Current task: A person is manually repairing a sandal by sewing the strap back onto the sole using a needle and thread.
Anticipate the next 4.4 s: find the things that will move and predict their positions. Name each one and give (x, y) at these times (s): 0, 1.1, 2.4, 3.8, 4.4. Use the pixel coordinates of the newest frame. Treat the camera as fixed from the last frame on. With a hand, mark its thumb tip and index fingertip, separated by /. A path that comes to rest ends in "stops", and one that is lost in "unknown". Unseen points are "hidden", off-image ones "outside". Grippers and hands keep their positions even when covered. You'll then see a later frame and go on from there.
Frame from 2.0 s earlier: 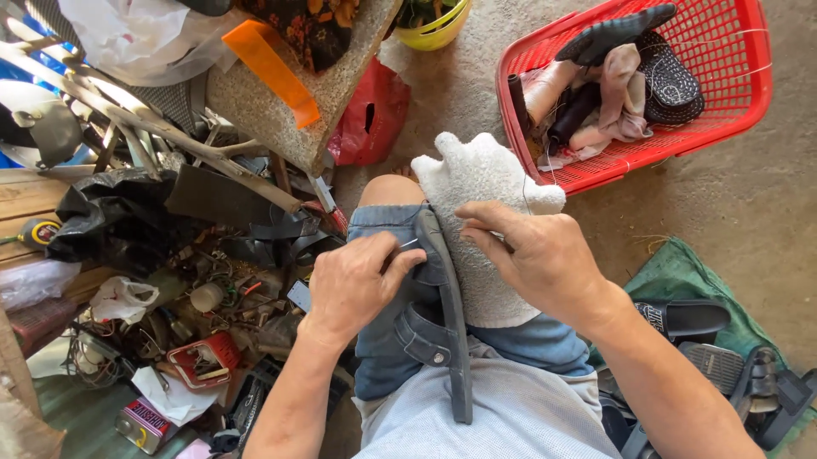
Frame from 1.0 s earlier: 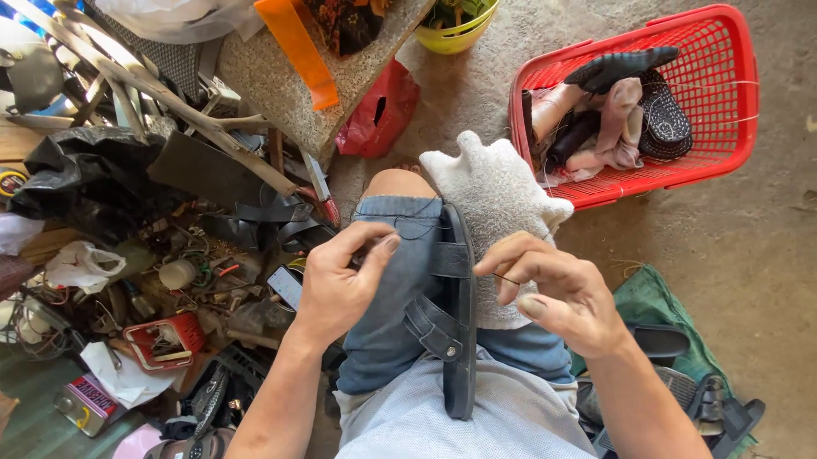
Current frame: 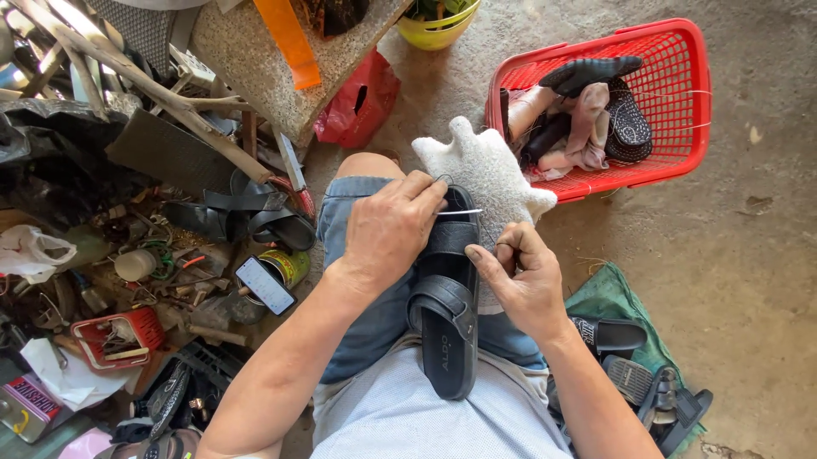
sewing awl needle: (454, 213) hidden (411, 244) (426, 234) (432, 232)
left hand: (443, 198)/(442, 190) (262, 290)/(259, 296) (402, 232)/(423, 223) (425, 230)/(438, 228) (424, 227)/(441, 224)
right hand: (468, 252)/(501, 265) (480, 239)/(481, 250) (490, 269)/(495, 278) (482, 225)/(481, 203) (467, 234)/(510, 244)

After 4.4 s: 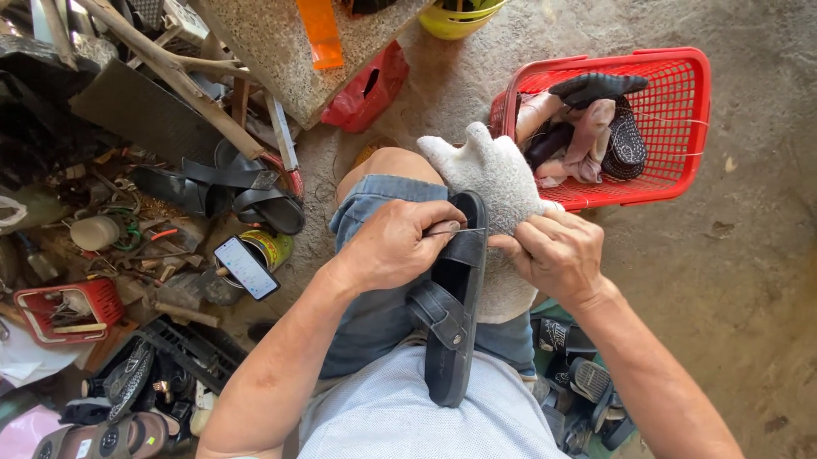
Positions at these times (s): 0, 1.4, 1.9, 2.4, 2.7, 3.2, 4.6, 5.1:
black sandal: (454, 300) (593, 292) (586, 295) (584, 297) (569, 349) (492, 345) (472, 364) (474, 366)
sewing awl needle: (457, 231) (532, 258) (549, 245) (542, 239) (529, 243) (485, 241) hidden hidden
thin dark thread: hidden hidden (501, 229) (501, 222) (528, 240) (575, 272) stops
left hand: (450, 225)/(466, 222) (490, 296)/(522, 257) (506, 271)/(539, 245) (499, 267)/(530, 238) (478, 266)/(523, 242) (443, 250)/(488, 246) (468, 259)/(446, 269) (457, 256)/(453, 264)
right hand: (490, 235)/(529, 248) (618, 313)/(607, 277) (607, 312)/(596, 279) (591, 317)/(597, 280) (525, 321)/(549, 295) (506, 346)/(506, 312) (482, 343)/(491, 321) (483, 344)/(492, 320)

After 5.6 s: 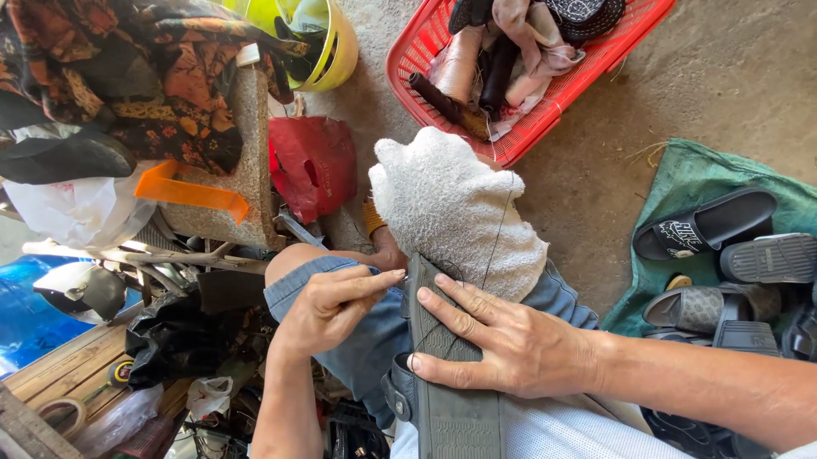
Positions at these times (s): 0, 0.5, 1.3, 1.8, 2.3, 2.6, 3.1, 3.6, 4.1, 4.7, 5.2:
black sandal: (454, 393) (433, 374) (378, 249) (384, 272) (420, 346) (420, 337) (415, 344) (434, 332) (434, 332) (441, 327) (454, 325)
sewing awl needle: (402, 277) (383, 254) (358, 225) (364, 245) (373, 273) (375, 269) (340, 321) (356, 298) (376, 270) (373, 249) (420, 244)
thin dark thread: (495, 242) hidden hidden hidden hidden hidden (365, 286) (362, 270) hidden hidden hidden
left hand: (374, 302)/(400, 277) (361, 302)/(375, 279) (345, 238)/(348, 224) (352, 257)/(348, 249) (362, 289)/(368, 273) (384, 283)/(370, 272) (372, 322)/(328, 350) (345, 291)/(341, 314) (367, 278)/(367, 259) (351, 259)/(353, 249) (407, 254)/(403, 243)
right hand: (461, 371)/(418, 362) (464, 362)/(404, 336) (384, 253)/(343, 213) (402, 276)/(398, 287) (417, 253)/(402, 245) (424, 256)/(372, 226) (409, 260)/(365, 256) (481, 296)/(448, 284) (437, 293)/(469, 296) (423, 259)/(436, 237) (438, 266)/(451, 240)

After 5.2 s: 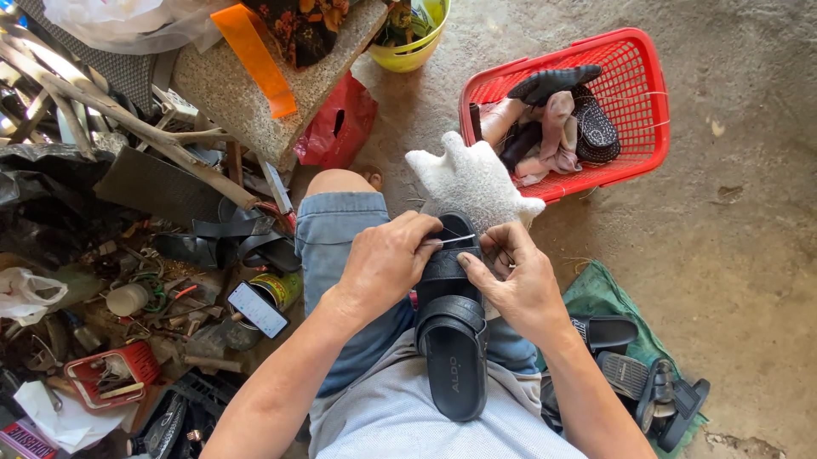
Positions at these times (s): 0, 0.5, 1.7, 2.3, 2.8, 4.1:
black sandal: (451, 316) (451, 314) (449, 316) (435, 319) (435, 319) (491, 294)
sewing awl needle: (453, 240) (439, 246) (449, 234) (257, 262) hidden (253, 275)
thin dark thread: hidden hidden hidden (355, 244) (253, 265) hidden
left hand: (438, 242)/(437, 231) (416, 227)/(419, 225) (420, 235)/(417, 231) (217, 294)/(222, 265) (28, 307)/(59, 291) (251, 295)/(250, 288)
right hand: (465, 263)/(480, 248) (460, 260)/(479, 247) (452, 259)/(474, 242) (456, 243)/(455, 231) (594, 259)/(584, 262) (466, 348)/(506, 284)

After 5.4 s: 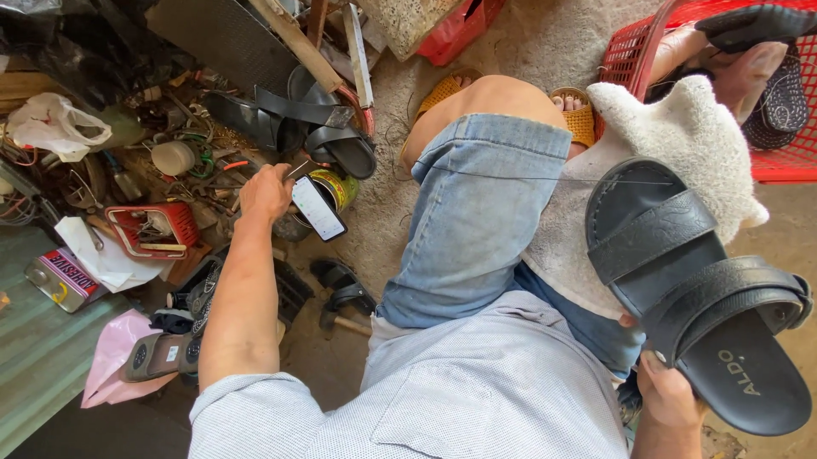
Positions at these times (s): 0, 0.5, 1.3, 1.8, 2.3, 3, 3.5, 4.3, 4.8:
sewing awl needle: (296, 170) (296, 169) (295, 168) hidden hidden (286, 163) (294, 150) hidden hidden
thin dark thread: (568, 180) (540, 179) (532, 175) (530, 171) (530, 173) (527, 163) (525, 159) (528, 161) (530, 164)
left hand: (290, 184)/(290, 171) (303, 201)/(288, 172) (291, 181)/(287, 167) (298, 204)/(284, 171) (291, 187)/(288, 174) (279, 177)/(272, 161) (288, 163)/(282, 151) (299, 206)/(277, 166) (284, 187)/(279, 170)
right hand: (656, 359)/(679, 322) (670, 368)/(692, 298) (683, 379)/(697, 297) (682, 376)/(689, 297) (687, 380)/(675, 318) (680, 374)/(670, 306) (673, 367)/(657, 306) (670, 369)/(682, 290) (677, 369)/(659, 319)

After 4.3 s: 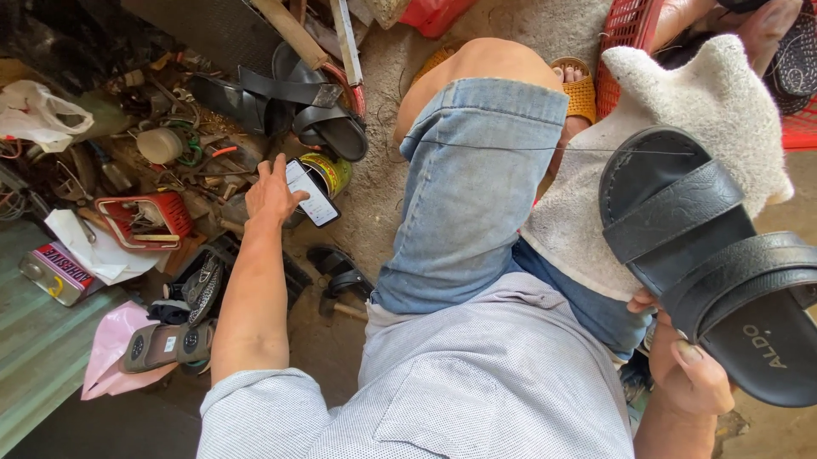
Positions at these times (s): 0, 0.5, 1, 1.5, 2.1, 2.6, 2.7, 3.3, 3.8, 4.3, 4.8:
black sandal: (710, 263) (717, 265) (711, 263) (714, 266) (710, 261) (705, 262) (704, 262) (699, 260) (694, 285) (679, 270) (677, 267)
sewing awl needle: hidden hidden hidden hidden (284, 164) (281, 164) (280, 164) (281, 109) (619, 238) (682, 236) (681, 221)
thin dark thread: (536, 148) (539, 151) (538, 148) (535, 150) (532, 140) (531, 142) (530, 142) (527, 147) (563, 163) (631, 195) (602, 189)
left hand: (303, 197)/(280, 156) (288, 177)/(283, 160) (308, 200)/(286, 154) (288, 179)/(279, 159) (275, 177)/(266, 156) (273, 176)/(264, 157) (273, 176)/(263, 156) (292, 147)/(287, 125) (542, 268)/(605, 233) (610, 266)/(674, 235) (603, 252)/(663, 216)
right hand: (687, 357)/(700, 276) (694, 357)/(675, 306) (687, 356)/(687, 284) (693, 357)/(671, 311) (686, 351)/(687, 289) (680, 350)/(666, 305) (679, 350)/(665, 304) (736, 335)/(711, 269) (743, 335)/(718, 301) (748, 305)/(723, 301) (741, 302)/(722, 299)

